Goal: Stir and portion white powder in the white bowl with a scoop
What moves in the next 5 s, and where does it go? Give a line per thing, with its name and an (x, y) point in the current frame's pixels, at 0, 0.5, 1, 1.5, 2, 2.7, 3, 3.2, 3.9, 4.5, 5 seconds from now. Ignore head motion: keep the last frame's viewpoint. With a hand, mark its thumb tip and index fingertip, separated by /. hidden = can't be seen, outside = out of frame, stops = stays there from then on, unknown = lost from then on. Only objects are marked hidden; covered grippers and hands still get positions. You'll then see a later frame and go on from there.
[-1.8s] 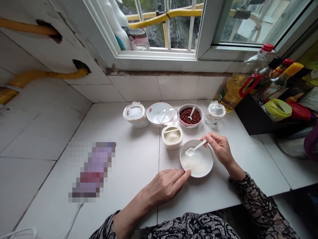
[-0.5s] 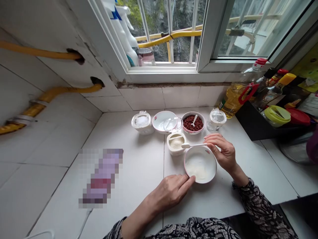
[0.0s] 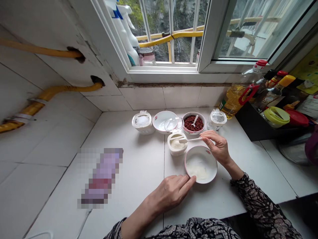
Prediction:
small white plastic scoop: (190, 140) (190, 137) (185, 138) (200, 146) (204, 166) (203, 156) (194, 136) (188, 138) (200, 162) (202, 158) (196, 145)
right hand: (202, 138)/(199, 141) (203, 137)/(200, 139) (194, 138)/(191, 140) (213, 137)/(210, 143) (206, 153)/(206, 159) (209, 143)/(209, 151) (206, 130)/(204, 137) (194, 138)/(193, 141) (206, 153)/(206, 158) (209, 145)/(207, 152) (205, 133)/(205, 142)

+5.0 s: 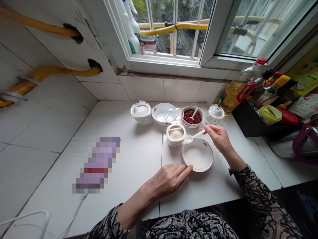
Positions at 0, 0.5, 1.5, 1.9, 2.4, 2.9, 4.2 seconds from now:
small white plastic scoop: (195, 136) (187, 130) (196, 149) (197, 146) (188, 126) (195, 134) (198, 148)
right hand: (204, 125)/(203, 134) (196, 128)/(193, 132) (202, 139)/(204, 147) (205, 134)/(205, 144) (198, 121)/(196, 127) (206, 126)/(205, 134) (205, 138)/(203, 144)

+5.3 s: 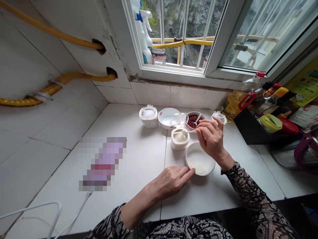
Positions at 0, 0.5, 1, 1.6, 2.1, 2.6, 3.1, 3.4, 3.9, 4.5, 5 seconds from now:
small white plastic scoop: (190, 131) (199, 145) (195, 153) (197, 152) (198, 152) (197, 138) (191, 133) (200, 145) (195, 154) (199, 152) (197, 146)
right hand: (197, 129)/(195, 134) (209, 136)/(208, 142) (202, 143)/(201, 149) (203, 143)/(202, 149) (206, 142)/(205, 149) (207, 128)/(205, 136) (200, 130)/(197, 135) (210, 136)/(208, 142) (202, 144)/(201, 150) (207, 141)/(204, 148) (207, 135)/(203, 144)

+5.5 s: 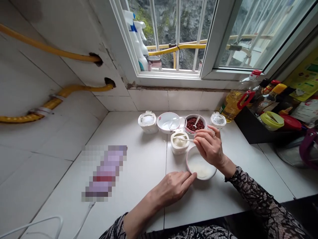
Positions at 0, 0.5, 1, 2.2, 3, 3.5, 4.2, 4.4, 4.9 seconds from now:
small white plastic scoop: (186, 140) (200, 149) (198, 152) (196, 160) (196, 162) (198, 159) (200, 157) (199, 154) (191, 141)
right hand: (194, 139)/(193, 142) (209, 141)/(208, 147) (204, 149)/(203, 152) (202, 151)/(203, 160) (198, 159)/(199, 161) (201, 151)/(203, 158) (207, 144)/(210, 156) (207, 142)/(208, 153) (198, 139)/(197, 143)

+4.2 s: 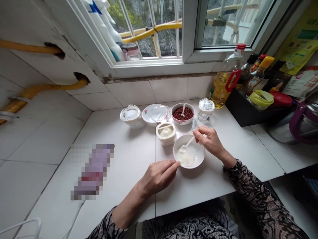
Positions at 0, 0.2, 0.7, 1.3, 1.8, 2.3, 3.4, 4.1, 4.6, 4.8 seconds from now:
small white plastic scoop: (187, 145) (186, 142) (174, 129) (183, 147) (184, 146) (184, 140) (183, 144) (184, 143) (180, 128) (177, 124)
right hand: (193, 131)/(198, 143) (192, 128)/(196, 140) (181, 126)/(182, 131) (184, 136)/(189, 143) (186, 132)/(193, 142) (189, 128)/(193, 136) (186, 134)/(190, 140) (187, 128)/(193, 139) (188, 119)/(190, 130) (187, 119)/(187, 128)

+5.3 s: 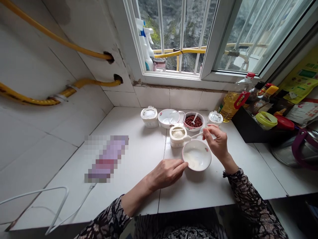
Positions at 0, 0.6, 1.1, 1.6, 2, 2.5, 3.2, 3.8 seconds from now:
small white plastic scoop: (193, 137) (191, 150) (194, 144) (191, 131) (189, 130) (191, 142) (192, 146) (191, 151)
right hand: (203, 130)/(203, 140) (193, 140)/(198, 149) (200, 132)/(202, 143) (201, 124)/(198, 135) (197, 130)/(195, 134) (198, 134)/(201, 143) (195, 140)/(199, 146) (194, 142)/(196, 149)

